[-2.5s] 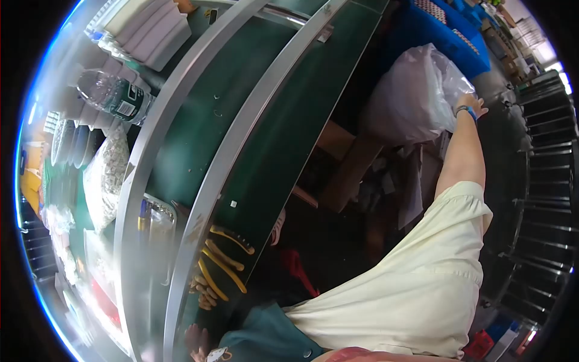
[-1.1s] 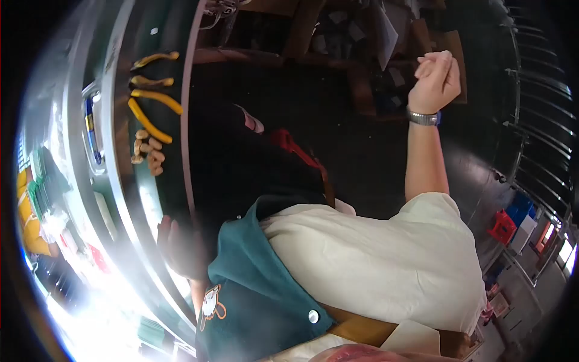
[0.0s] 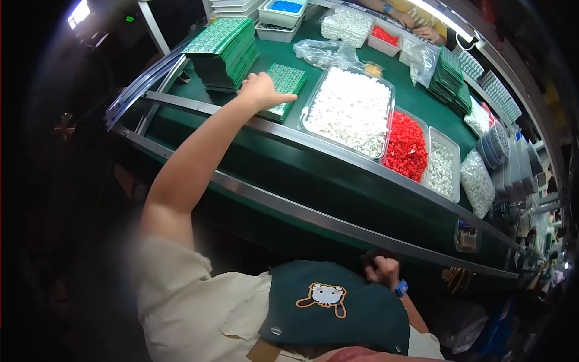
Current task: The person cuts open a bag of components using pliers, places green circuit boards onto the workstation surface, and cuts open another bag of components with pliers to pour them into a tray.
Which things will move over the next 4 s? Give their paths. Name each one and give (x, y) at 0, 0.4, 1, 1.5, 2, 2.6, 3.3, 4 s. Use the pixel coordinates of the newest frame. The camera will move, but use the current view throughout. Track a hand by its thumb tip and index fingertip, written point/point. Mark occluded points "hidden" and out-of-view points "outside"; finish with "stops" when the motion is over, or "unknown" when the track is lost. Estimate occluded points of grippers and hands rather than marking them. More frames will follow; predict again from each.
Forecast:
short stack of green circuit boards: (282, 91) (281, 91) (276, 90) (279, 92) (280, 93) (282, 76) (215, 26) hidden
left hand: (290, 99)/(262, 80) (288, 104)/(259, 83) (290, 87)/(263, 82) (286, 92)/(266, 89) (285, 93)/(268, 91) (285, 77)/(276, 74) (218, 22)/(215, 27) (194, 78)/(195, 73)

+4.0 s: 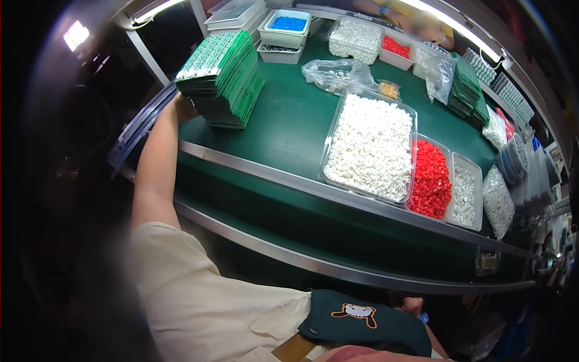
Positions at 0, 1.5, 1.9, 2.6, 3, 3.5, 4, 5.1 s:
tall stack of green circuit boards: (223, 81) (270, 94) (265, 93) (276, 100) stops
green circuit board: hidden hidden hidden hidden (376, 106) (413, 276) (399, 269) (345, 236)
left hand: (197, 110)/(198, 104) (263, 101)/(277, 98) (224, 66)/(233, 76) (297, 82)/(245, 52) (365, 196)/(376, 80) (365, 299)/(422, 270) (373, 262)/(361, 257) (324, 229)/(328, 209)
right hand: (391, 297)/(392, 290) (387, 300)/(391, 290) (386, 301)/(391, 297) (398, 308)/(400, 307) (437, 310)/(432, 304) (435, 285)/(435, 275) (435, 274)/(433, 264) (455, 261)/(451, 251)

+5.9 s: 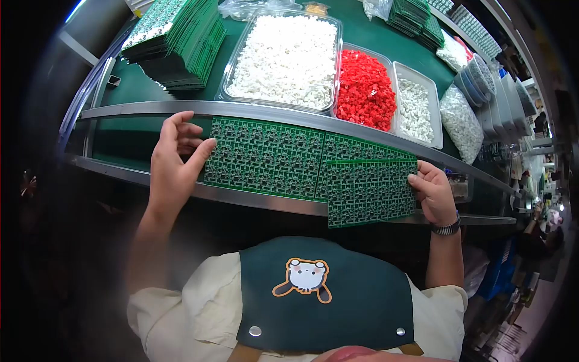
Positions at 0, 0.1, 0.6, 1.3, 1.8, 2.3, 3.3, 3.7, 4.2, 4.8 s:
green circuit board: (265, 157) (264, 157) (245, 155) (232, 154) (223, 152) (230, 156) stops
green circuit board: (362, 151) (362, 151) (333, 167) stops
green circuit board: (372, 193) (371, 192) (383, 189) (413, 185) stops
left hand: (204, 140)/(194, 115) (215, 150)/(208, 120) (309, 227)/(335, 185) unknown
right hand: (410, 176)/(402, 164) (410, 177)/(403, 165) (425, 176)/(420, 167) (447, 178)/(446, 171) (456, 182)/(456, 185) unknown

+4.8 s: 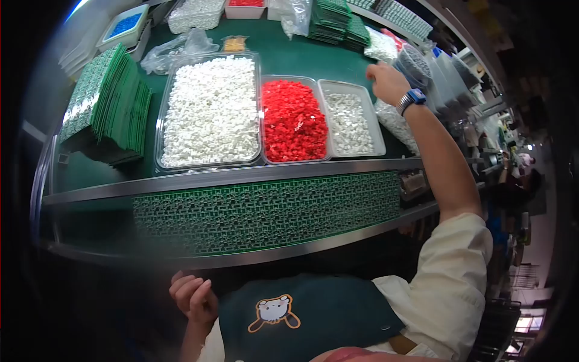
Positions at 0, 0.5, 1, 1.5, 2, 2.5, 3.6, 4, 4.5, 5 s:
clear bag of white components: (394, 116) (400, 114) (421, 112) (418, 95) (398, 113) (398, 113) (407, 112) (407, 119) (414, 119) (419, 123)
yellow-handled pliers: (419, 226) (419, 226) (419, 226) (419, 226) (419, 226) (422, 224) (420, 229) (469, 221) (455, 145) (453, 129)
left hand: (205, 285)/(209, 283) (204, 279)/(209, 279) (229, 285)/(240, 289) (277, 283)/(291, 283) (377, 177)/(400, 163) (431, 111)/(440, 103) (443, 103)/(443, 98) (449, 118)/(448, 113) (451, 117)/(451, 114) (453, 119)/(454, 116)
right hand: (366, 85)/(364, 79) (393, 105)/(396, 106) (447, 93)/(442, 91) (465, 78)/(462, 79) (460, 125)/(459, 121) (426, 229)/(433, 226) (420, 239)/(428, 234) (468, 234)/(469, 226) (460, 163)/(469, 143) (461, 145)/(472, 125)

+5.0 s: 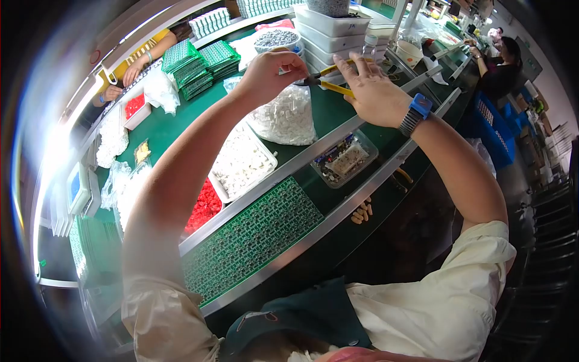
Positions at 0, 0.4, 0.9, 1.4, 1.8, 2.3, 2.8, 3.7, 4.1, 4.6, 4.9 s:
clear bag of white components: (282, 110) (283, 119) (294, 127) (284, 126) (284, 126) (275, 122) (264, 120) (246, 109) (258, 80) (171, 147) (174, 156)
yellow-handled pliers: (329, 80) (330, 97) (367, 121) (430, 198) (394, 188) hidden hidden hidden hidden hidden hidden
left hand: (304, 75)/(304, 70) (294, 91)/(279, 92) (322, 124)/(305, 117) (293, 122)/(282, 105) (281, 132)/(279, 118) (265, 103)/(262, 101) (246, 75)/(243, 79) (228, 64)/(230, 70) (174, 115)/(194, 131) (125, 159)/(157, 146) (139, 160)/(148, 148)
right hand: (351, 88)/(342, 56) (351, 95)/(349, 85) (385, 126)/(379, 111) (434, 207)/(440, 199) (394, 195)/(407, 185) (287, 129)/(309, 107) (254, 105)/(264, 109) (234, 99)/(245, 96) (252, 43)/(265, 48) (205, 107)/(200, 105) (256, 131)/(249, 124)

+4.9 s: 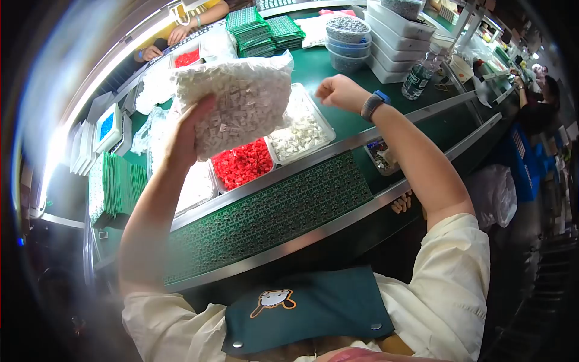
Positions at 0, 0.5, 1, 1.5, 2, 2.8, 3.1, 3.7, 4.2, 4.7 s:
clear bag of white components: (240, 104) (241, 84) (247, 101) (262, 90) (295, 90) (309, 101) stops
left hand: (206, 97)/(213, 90) (223, 75)/(213, 61) (229, 88)/(222, 77) (249, 69)/(240, 64) (316, 93)/(298, 79) (253, 123)/(252, 114) (251, 124)/(251, 119) (259, 104)/(261, 102) (249, 127)/(247, 124) (255, 115)/(250, 112)
right hand: (320, 103)/(315, 95) (332, 134)/(328, 127) (317, 109)/(319, 108) (292, 72)/(300, 76) (288, 61)/(286, 55) (313, 70)/(306, 66) (313, 71)/(306, 67) (320, 62)/(310, 58) stops

